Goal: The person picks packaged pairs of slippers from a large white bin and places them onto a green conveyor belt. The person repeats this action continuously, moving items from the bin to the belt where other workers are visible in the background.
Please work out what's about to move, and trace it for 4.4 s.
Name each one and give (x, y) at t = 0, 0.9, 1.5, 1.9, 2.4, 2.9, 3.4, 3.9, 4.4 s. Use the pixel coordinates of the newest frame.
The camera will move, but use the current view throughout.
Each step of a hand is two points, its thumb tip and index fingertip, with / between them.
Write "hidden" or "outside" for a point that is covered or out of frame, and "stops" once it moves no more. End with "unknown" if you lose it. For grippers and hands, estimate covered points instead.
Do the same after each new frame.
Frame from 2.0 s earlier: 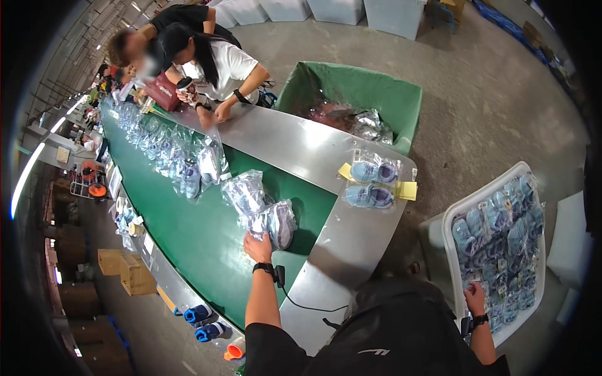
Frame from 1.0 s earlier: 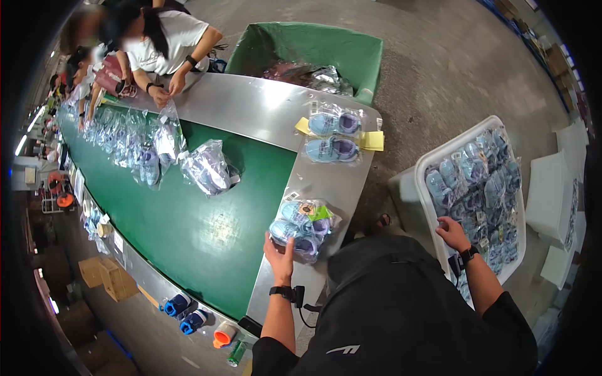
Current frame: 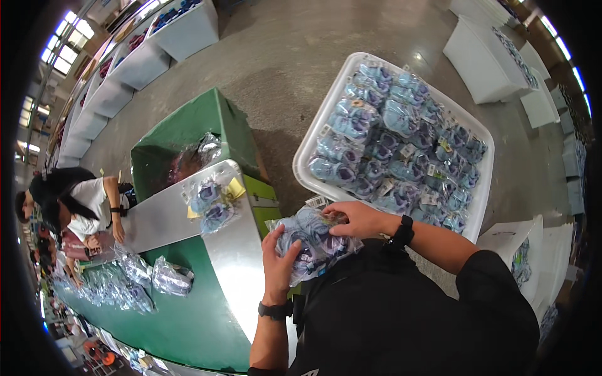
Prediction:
bagged pair of blue slippers: (315, 243) (373, 211) (397, 146) (389, 145) (382, 147) stops
bagged pair of blue slippers: (172, 277) (172, 277) (172, 277) (172, 277) (172, 277) (172, 277) (203, 268) (222, 281) (239, 275)
left hand: (296, 244)/(282, 227) (354, 224)/(339, 209) (312, 279)/(299, 273) (298, 308)/(289, 306) (282, 305)/(271, 303) (219, 295)/(216, 295) (197, 281)/(196, 289) (226, 294)/(212, 295) (240, 293)/(223, 286)
right hand: (333, 231)/(326, 213) (380, 202)/(369, 195) (405, 146)/(402, 130) (386, 162)/(393, 147) (401, 168)/(405, 155) (400, 176)/(402, 163) (390, 200)/(389, 185) (365, 205)/(360, 191) (318, 212)/(312, 200)

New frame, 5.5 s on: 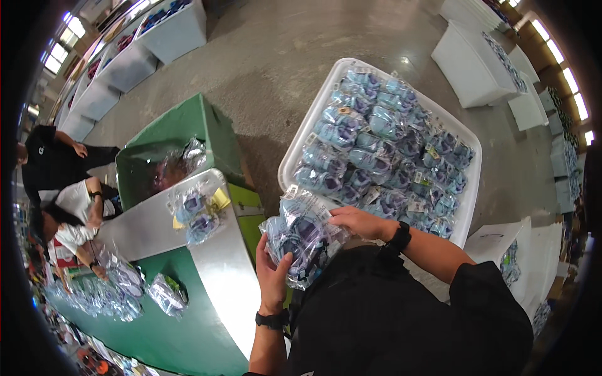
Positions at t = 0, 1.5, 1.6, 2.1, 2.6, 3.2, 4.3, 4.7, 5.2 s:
bagged pair of blue slippers: (303, 237) (358, 181) (363, 187) stops
bagged pair of blue slippers: (167, 294) (167, 294) (167, 294) (185, 289) (202, 296) (214, 280) (417, 196) (411, 201) (400, 206)
left hand: (290, 255)/(268, 233) (221, 323)/(212, 319) (205, 322)/(200, 321) (184, 294)/(180, 298) (214, 306)/(201, 309) (221, 298)/(209, 287) (292, 288)/(282, 280) (288, 308)/(278, 302) (282, 307)/(274, 300)
right hand: (329, 220)/(320, 223) (374, 194)/(375, 178) (385, 192)/(389, 177) (385, 218)/(385, 204) (344, 223)/(338, 210) (293, 250)/(286, 236) (415, 218)/(416, 204) (404, 216)/(412, 204) (387, 224)/(393, 208)

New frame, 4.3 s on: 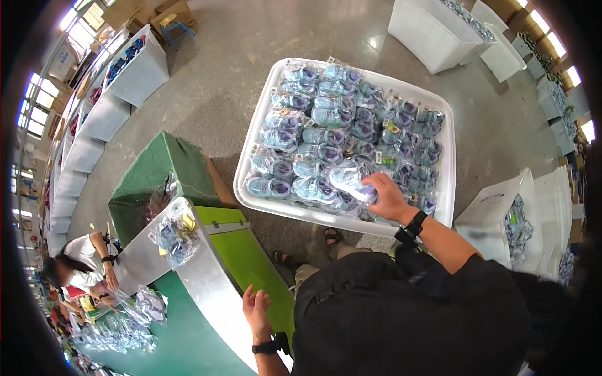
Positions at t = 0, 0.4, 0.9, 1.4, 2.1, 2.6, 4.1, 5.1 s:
bagged pair of blue slippers: (356, 180) (366, 186) (360, 194) (365, 190) stops
bagged pair of blue slippers: (150, 303) (150, 303) (150, 303) (150, 303) (150, 303) (168, 297) (208, 276) (339, 192)
left hand: (259, 293)/(252, 286) (264, 313)/(257, 308) (261, 313)/(255, 307) (221, 315)/(214, 311) (160, 309)/(159, 314) (182, 293)/(182, 298) (212, 293)/(218, 285) (286, 246)/(290, 241)
right hand: (372, 203)/(367, 188) (370, 203)/(376, 187) (356, 214)/(359, 196) (372, 197)/(374, 184) (352, 206)/(351, 192) (328, 217)/(326, 202) (260, 252)/(252, 238) (352, 209)/(339, 187)

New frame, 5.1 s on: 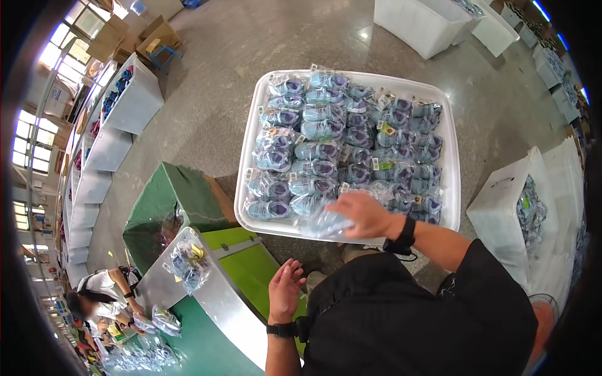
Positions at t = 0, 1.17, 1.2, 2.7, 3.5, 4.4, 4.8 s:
bagged pair of blue slippers: (327, 219) (357, 168) stops
bagged pair of blue slippers: (167, 321) (167, 321) (167, 321) (189, 309) (210, 311) (269, 254) (317, 217)
left hand: (287, 269)/(292, 262) (251, 327)/(251, 324) (248, 327)/(248, 324) (201, 313)/(200, 318) (222, 322)/(211, 313) (264, 278)/(245, 251) (299, 234)/(281, 228)
right hand: (347, 229)/(330, 210) (377, 173)/(376, 162) (375, 172)/(375, 161) (353, 226)/(350, 214) (308, 246)/(304, 234) (314, 239)/(298, 234) (322, 252)/(302, 233)

